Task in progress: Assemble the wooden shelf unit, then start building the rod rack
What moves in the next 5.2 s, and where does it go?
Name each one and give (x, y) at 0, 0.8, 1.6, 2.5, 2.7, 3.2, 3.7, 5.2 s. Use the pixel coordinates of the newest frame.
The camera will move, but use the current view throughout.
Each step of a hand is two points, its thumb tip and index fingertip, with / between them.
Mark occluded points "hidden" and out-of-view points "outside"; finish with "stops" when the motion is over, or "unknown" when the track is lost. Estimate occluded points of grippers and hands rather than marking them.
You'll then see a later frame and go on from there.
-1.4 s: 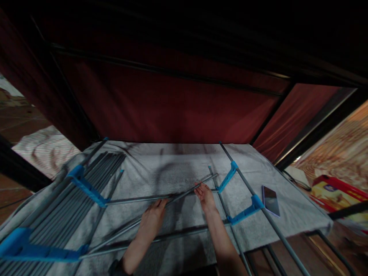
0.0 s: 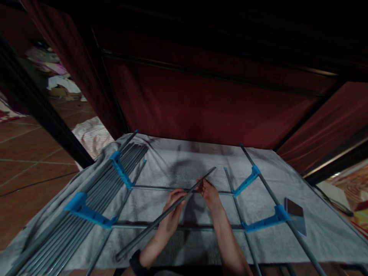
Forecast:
gray metal rod: (177, 203) (197, 190) (183, 187) (192, 196) (192, 196) (186, 200) (184, 203) (176, 203)
left hand: (182, 201)/(186, 196) (193, 192)/(202, 184) (179, 188)/(185, 185) (174, 197)/(180, 192) (172, 198)/(178, 192) (166, 201)/(169, 199) (162, 205)/(167, 203) (163, 206)/(165, 204)
right hand: (203, 180)/(202, 180) (200, 197)/(199, 191) (214, 196)/(215, 197) (230, 200)/(231, 201) (229, 201)/(229, 203) (224, 206)/(225, 205) (221, 206)/(221, 205) (218, 202)/(218, 201)

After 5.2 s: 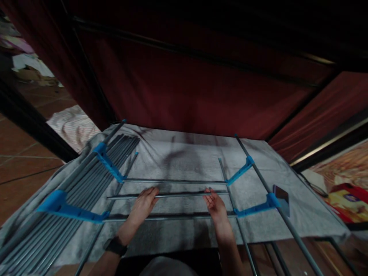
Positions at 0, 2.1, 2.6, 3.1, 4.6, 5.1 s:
gray metal rod: (170, 195) (172, 194) (177, 196) (178, 197) (175, 196) (174, 196)
left hand: (157, 198)/(159, 196) (158, 197)/(162, 194) (154, 197)/(159, 197) (155, 198)/(161, 196) (161, 198)/(163, 198) (164, 199)/(166, 197)

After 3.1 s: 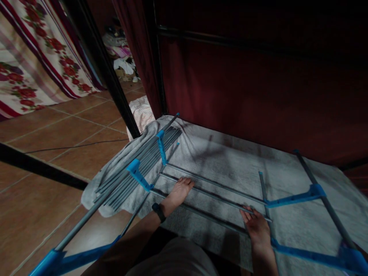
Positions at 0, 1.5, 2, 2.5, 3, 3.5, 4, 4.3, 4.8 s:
gray metal rod: (208, 195) (207, 193) (207, 192) (206, 193) (203, 190) (202, 189) (210, 187) (216, 187) (212, 186)
left hand: (189, 187)/(193, 187) (194, 189)/(196, 191) (197, 192)/(198, 190) (194, 191)/(197, 192) (198, 191)/(198, 189) (195, 188)/(196, 188) (190, 183)/(193, 182) (185, 180)/(186, 178) (176, 178)/(176, 176)

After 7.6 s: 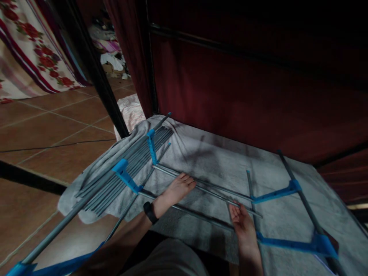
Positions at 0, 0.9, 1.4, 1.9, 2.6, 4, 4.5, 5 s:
gray metal rod: (203, 189) (196, 188) (195, 188) (196, 187) (195, 188) (193, 190) stops
left hand: (191, 187)/(195, 186) (184, 187)/(187, 185) (183, 187)/(187, 184) (184, 186)/(186, 184) (185, 188)/(186, 186) (188, 191)/(188, 189) stops
right hand: (238, 207)/(239, 205) (246, 207)/(248, 209) (243, 205)/(245, 205) (246, 204)/(246, 209) (245, 204)/(246, 208) (246, 206)/(244, 205) stops

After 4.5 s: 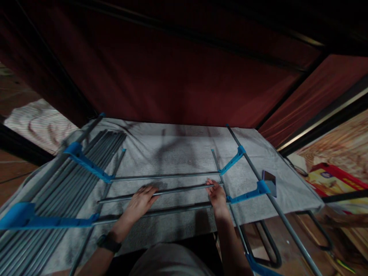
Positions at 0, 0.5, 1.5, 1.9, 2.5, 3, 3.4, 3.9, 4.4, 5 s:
gray metal rod: (165, 192) (164, 192) (183, 190) (180, 191) (180, 192) (181, 191) (176, 191) (172, 190) (172, 188) (168, 186)
right hand: (215, 183)/(213, 182) (214, 184)/(214, 182) (227, 184)/(229, 182) (216, 186)/(219, 182) (212, 186)/(214, 182) (212, 187)/(214, 183) (209, 185)/(212, 183) (210, 183)/(213, 182) (210, 183)/(213, 181) (212, 180)/(213, 180)

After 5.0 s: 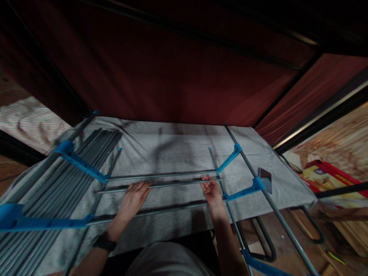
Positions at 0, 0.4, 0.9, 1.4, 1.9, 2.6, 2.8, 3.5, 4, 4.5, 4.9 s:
gray metal rod: (164, 185) (168, 178) (173, 172) (173, 172) (165, 171) (167, 164) (167, 166) (158, 175) stops
left hand: (150, 190)/(151, 187) (148, 188)/(150, 184) (151, 185)/(152, 180) (152, 184)/(152, 179) (147, 180)/(148, 173) (141, 173)/(145, 166) (139, 175)/(144, 169) (144, 181)/(146, 176) (146, 183)/(147, 177) stops
right hand: (209, 178)/(210, 178) (213, 166)/(214, 167) (217, 158)/(218, 158) (218, 156)/(218, 155) (219, 156)/(219, 156) (219, 157)/(220, 158) (217, 159)/(220, 161) (211, 166)/(212, 166) (210, 167)/(210, 167) stops

